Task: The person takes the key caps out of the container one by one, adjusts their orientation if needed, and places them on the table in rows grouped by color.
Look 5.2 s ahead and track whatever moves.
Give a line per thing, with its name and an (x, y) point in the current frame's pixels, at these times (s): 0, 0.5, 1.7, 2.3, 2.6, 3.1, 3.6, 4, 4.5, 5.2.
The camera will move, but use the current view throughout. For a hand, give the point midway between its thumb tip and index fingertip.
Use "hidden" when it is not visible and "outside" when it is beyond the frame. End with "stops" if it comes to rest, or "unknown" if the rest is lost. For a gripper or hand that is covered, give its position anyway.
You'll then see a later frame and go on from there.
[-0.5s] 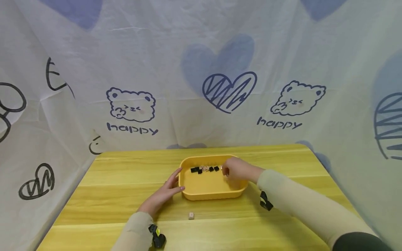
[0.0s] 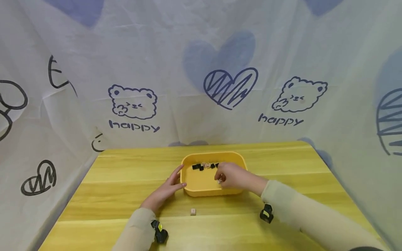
pink keycap: (220, 181) (209, 190) (201, 212) stops
right hand: (215, 180) (208, 189) (199, 209) (200, 209) (199, 208) (207, 196) (217, 169) (219, 162) (222, 163) (224, 170)

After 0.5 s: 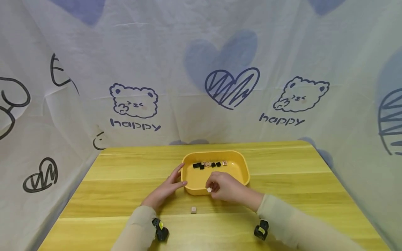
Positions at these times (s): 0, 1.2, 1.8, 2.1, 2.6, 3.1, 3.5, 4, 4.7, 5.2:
pink keycap: (209, 190) (201, 211) stops
pink keycap: (224, 163) (224, 163) (224, 163) (224, 163) (224, 163) (224, 163) (224, 163) (224, 163) (225, 171) (224, 174)
right hand: (208, 188) (199, 208) (200, 208) (199, 207) (207, 195) (217, 168) (220, 162) (222, 162) (224, 170) (224, 172)

